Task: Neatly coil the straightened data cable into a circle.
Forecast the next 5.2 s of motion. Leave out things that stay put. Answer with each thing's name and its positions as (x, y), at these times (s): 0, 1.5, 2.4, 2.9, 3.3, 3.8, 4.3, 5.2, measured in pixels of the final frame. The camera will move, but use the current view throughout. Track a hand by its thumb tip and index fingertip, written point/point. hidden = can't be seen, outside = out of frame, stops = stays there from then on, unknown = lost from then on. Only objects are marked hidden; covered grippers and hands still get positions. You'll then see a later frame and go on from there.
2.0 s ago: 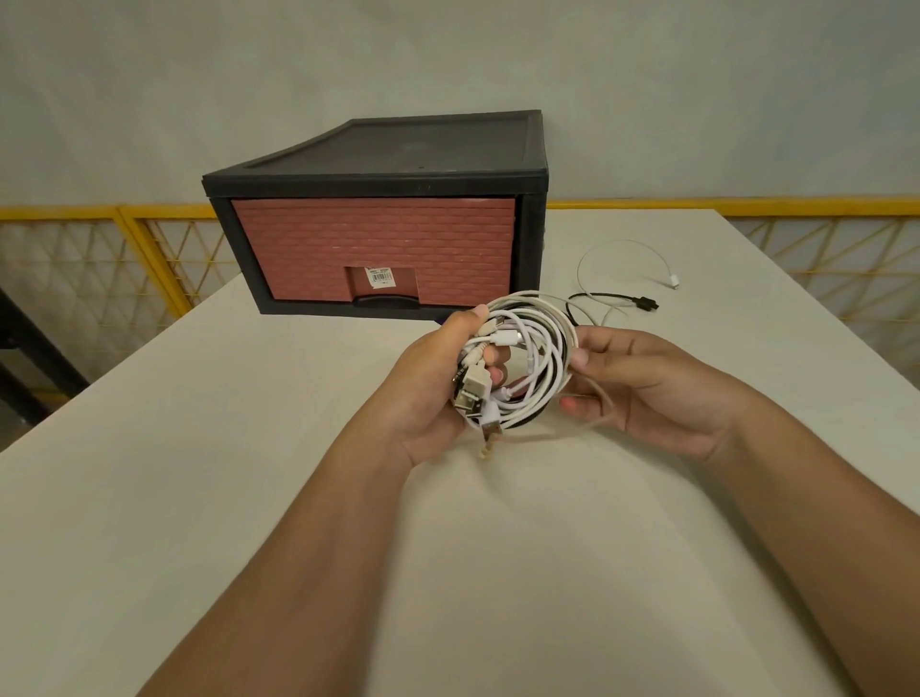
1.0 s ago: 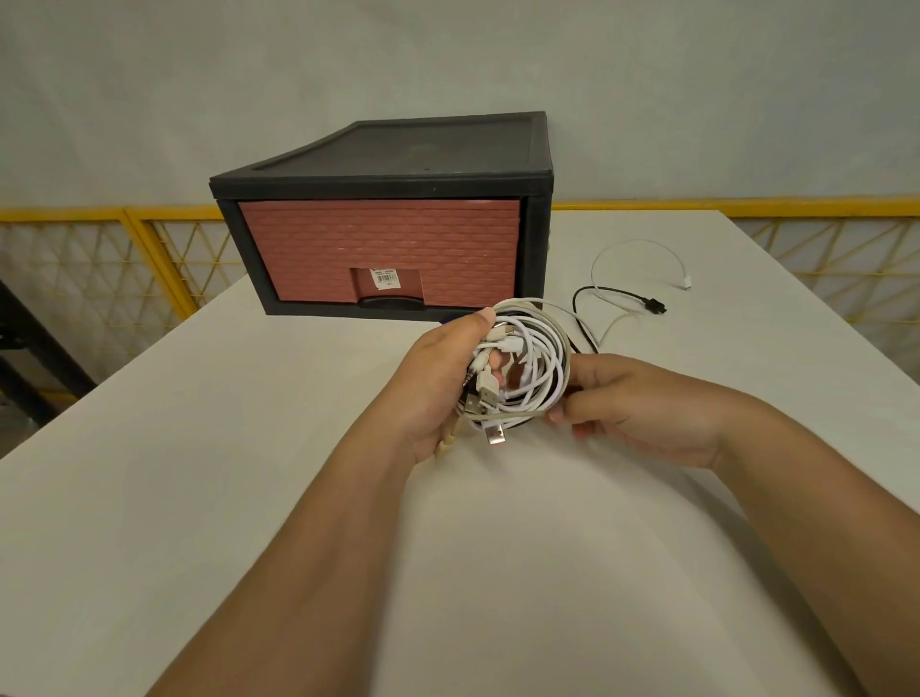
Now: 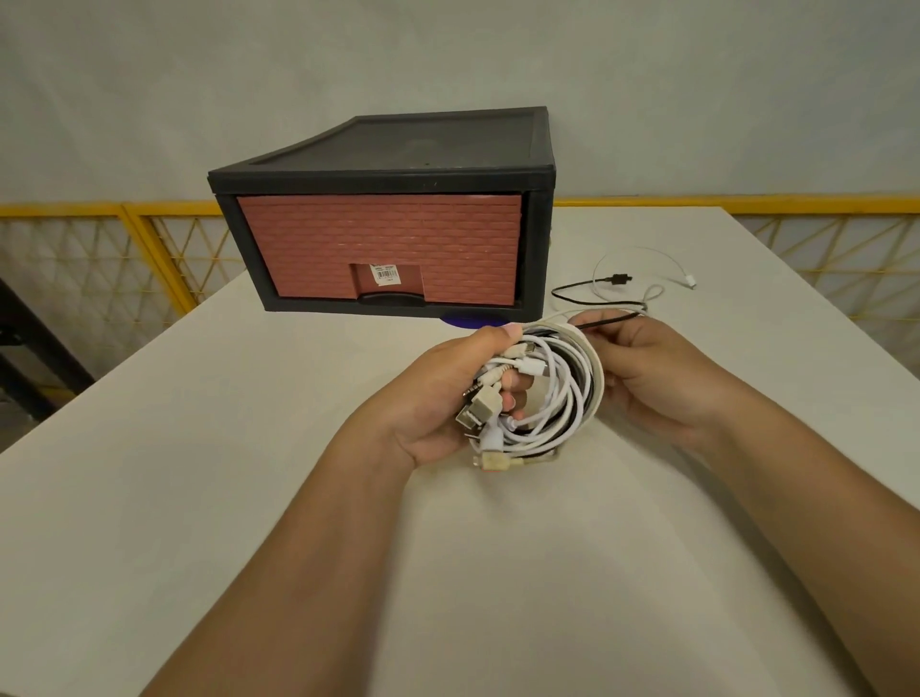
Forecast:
coiled bundle of white and black cables: (538, 389) (513, 388) (524, 384) (529, 387) (527, 381) (523, 384) (518, 382) (497, 368)
left hand: (521, 331)/(520, 369) (504, 330)/(504, 364) (536, 341)/(551, 356) (538, 350)/(550, 362) (538, 346)/(543, 355) (534, 335)/(541, 350) (529, 338)/(531, 347) (527, 336)/(515, 328)
right hand: (555, 343)/(542, 343) (569, 370)/(566, 375) (526, 373)/(516, 346) (534, 384)/(519, 344) (540, 366)/(526, 324) (535, 366)/(519, 350) (580, 344)/(587, 379) (518, 370)/(511, 387)

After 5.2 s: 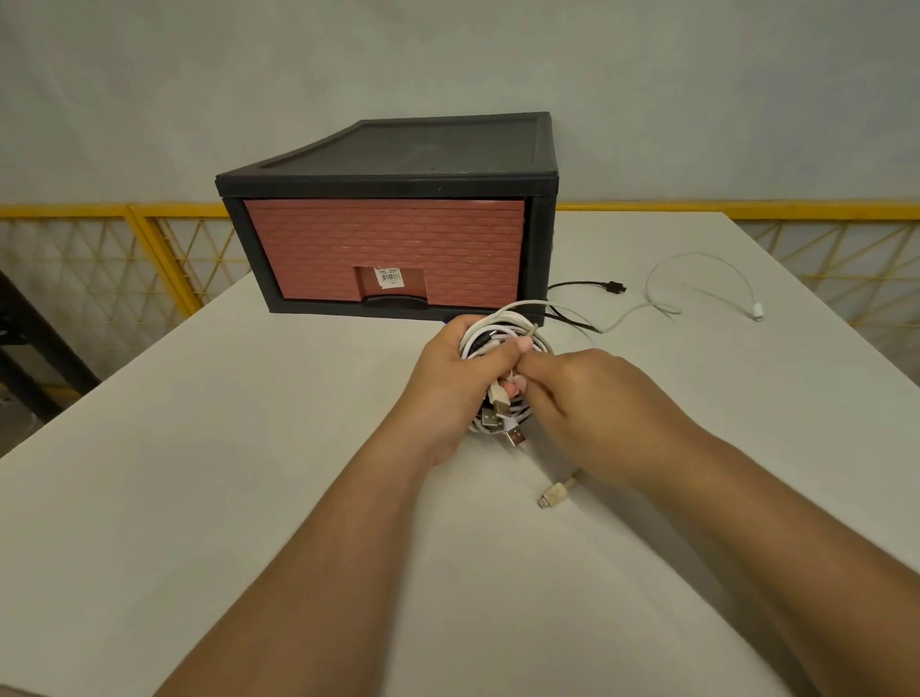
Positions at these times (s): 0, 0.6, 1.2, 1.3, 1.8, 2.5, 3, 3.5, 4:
coiled bundle of white and black cables: (499, 371) (515, 366) (536, 399) (536, 399) (532, 401) (480, 373) (508, 366) (537, 367) (536, 368)
left hand: (528, 340)/(517, 331) (531, 358)/(529, 324) (548, 383)/(553, 355) (547, 381)/(549, 354) (542, 378)/(543, 360) (478, 339)/(467, 333) (509, 338)/(504, 325) (536, 340)/(525, 325) (533, 342)/(526, 328)
right hand: (520, 373)/(513, 390) (553, 338)/(516, 338) (544, 402)/(521, 389) (541, 408)/(521, 389) (575, 359)/(560, 368) (514, 386)/(518, 410) (502, 374)/(523, 364) (538, 354)/(550, 333) (534, 355)/(518, 328)

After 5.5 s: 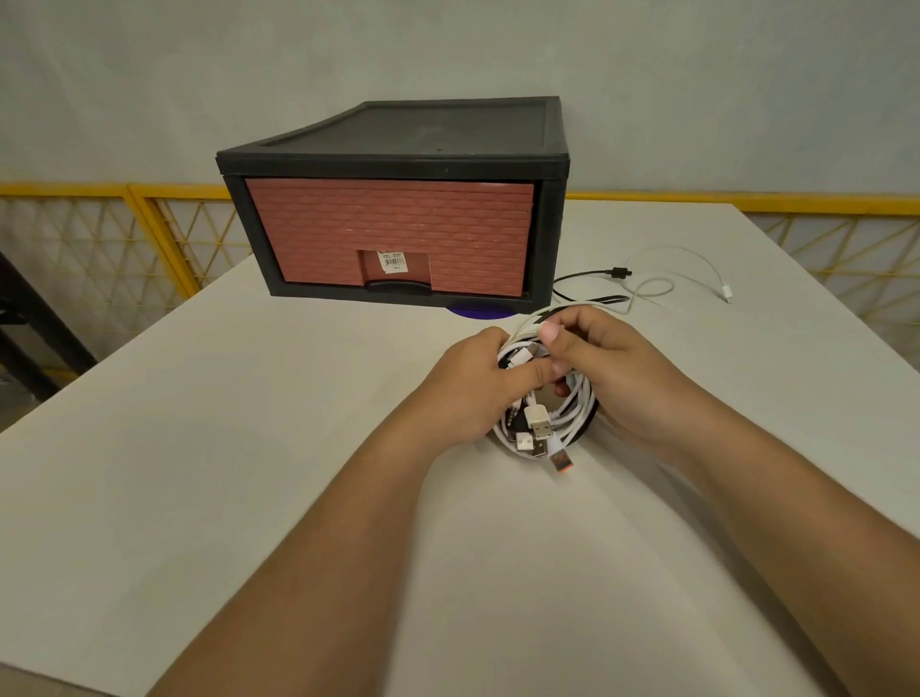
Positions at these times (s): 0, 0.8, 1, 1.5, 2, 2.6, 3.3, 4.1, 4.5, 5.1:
coiled bundle of white and black cables: (546, 395) (544, 393) (543, 389) (530, 382) (485, 342) (475, 336) (441, 327) (450, 326) (499, 342) (450, 328)
left hand: (566, 359)/(539, 361) (569, 364)/(556, 357) (570, 365)/(553, 359) (552, 355)/(538, 355) (493, 301)/(484, 326) (469, 290)/(469, 328) (428, 273)/(429, 306) (442, 272)/(434, 295) (504, 296)/(491, 308) (436, 273)/(438, 299)
right hand: (537, 326)/(530, 336) (544, 318)/(544, 348) (595, 289)/(603, 318) (582, 312)/(575, 321) (562, 326)/(533, 304) (559, 370)/(524, 344) (570, 342)/(582, 369) (652, 310)/(653, 267) (571, 310)/(554, 283) (547, 364)/(530, 350)

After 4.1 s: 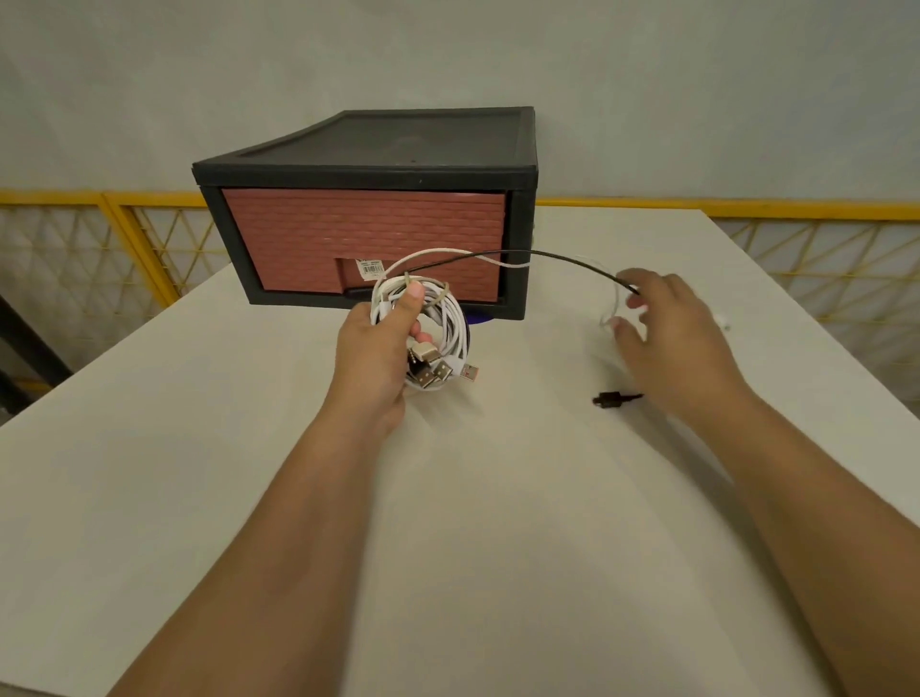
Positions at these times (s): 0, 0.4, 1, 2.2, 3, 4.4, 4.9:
coiled bundle of white and black cables: (425, 332) (472, 347) (425, 335) (483, 415) (502, 397) (500, 374) (491, 367)
left hand: (416, 280)/(410, 303) (476, 303)/(464, 315) (411, 281)/(413, 306) (508, 294)/(530, 367) (511, 293)/(529, 354) (514, 323)/(506, 345) (503, 314)/(504, 333)
right hand: (618, 314)/(619, 273) (540, 316)/(523, 290) (519, 367)/(503, 354) (458, 386)/(460, 384) (507, 327)/(501, 322) (516, 361)/(517, 350) (539, 309)/(486, 343)

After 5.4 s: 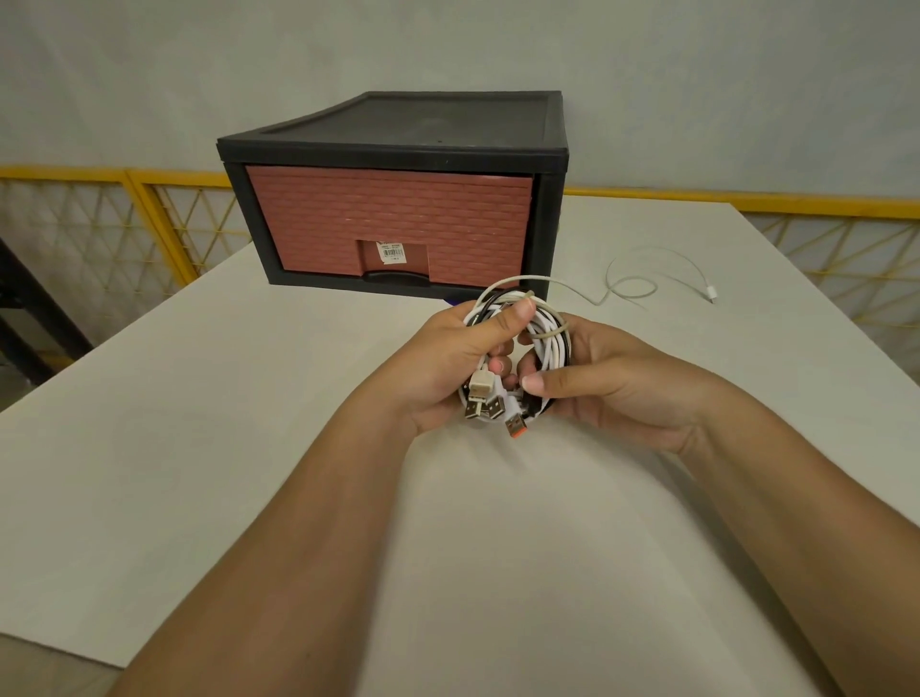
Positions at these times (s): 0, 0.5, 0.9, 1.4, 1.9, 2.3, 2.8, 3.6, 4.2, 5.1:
coiled bundle of white and black cables: (517, 356) (510, 353) (524, 372) (535, 371) (535, 369) (527, 366) (501, 338) (509, 339) (534, 358) (515, 361)
left hand: (534, 303)/(525, 330) (529, 297)/(523, 321) (565, 334)/(539, 337) (567, 338)/(544, 335) (556, 322)/(540, 333) (551, 314)/(541, 329) (521, 290)/(501, 302) (539, 304)/(513, 302) (572, 354)/(535, 326) (537, 313)/(511, 324)
right hand: (520, 389)/(494, 343) (517, 386)/(491, 341) (572, 290)/(571, 286) (551, 350)/(532, 344) (543, 366)/(523, 346) (543, 365)/(512, 348) (528, 349)/(511, 342) (510, 342)/(496, 344) (565, 300)/(536, 288) (554, 315)/(555, 331)

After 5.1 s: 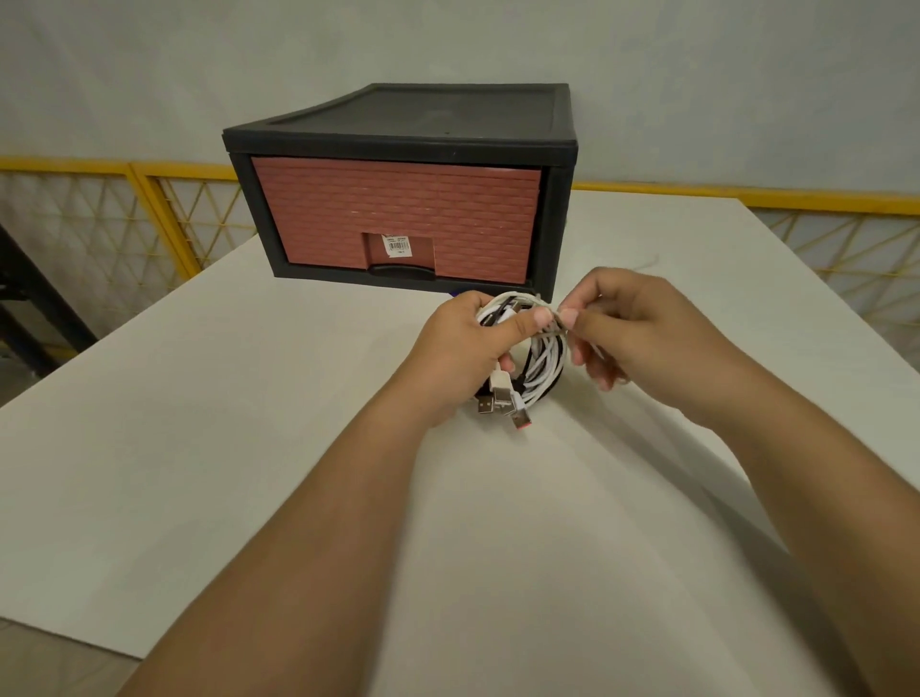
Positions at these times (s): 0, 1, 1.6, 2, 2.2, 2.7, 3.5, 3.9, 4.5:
coiled bundle of white and black cables: (522, 355) (499, 364) (522, 385) (531, 393) (517, 399) (526, 392) (532, 385) (538, 380) (552, 364)
left hand: (545, 306)/(518, 318) (510, 272)/(505, 341) (521, 263)/(554, 342) (509, 257)/(569, 340) (494, 253)/(533, 368) (502, 265)/(539, 315) (523, 265)/(542, 332) (550, 278)/(564, 316) (574, 331)/(559, 322)
right hand: (563, 308)/(563, 325) (519, 367)/(501, 372) (534, 328)/(512, 311) (522, 308)/(504, 300) (509, 341)/(490, 330) (508, 367)/(501, 352) (511, 380)/(539, 295) (537, 366)/(546, 306) (556, 340)/(543, 308)

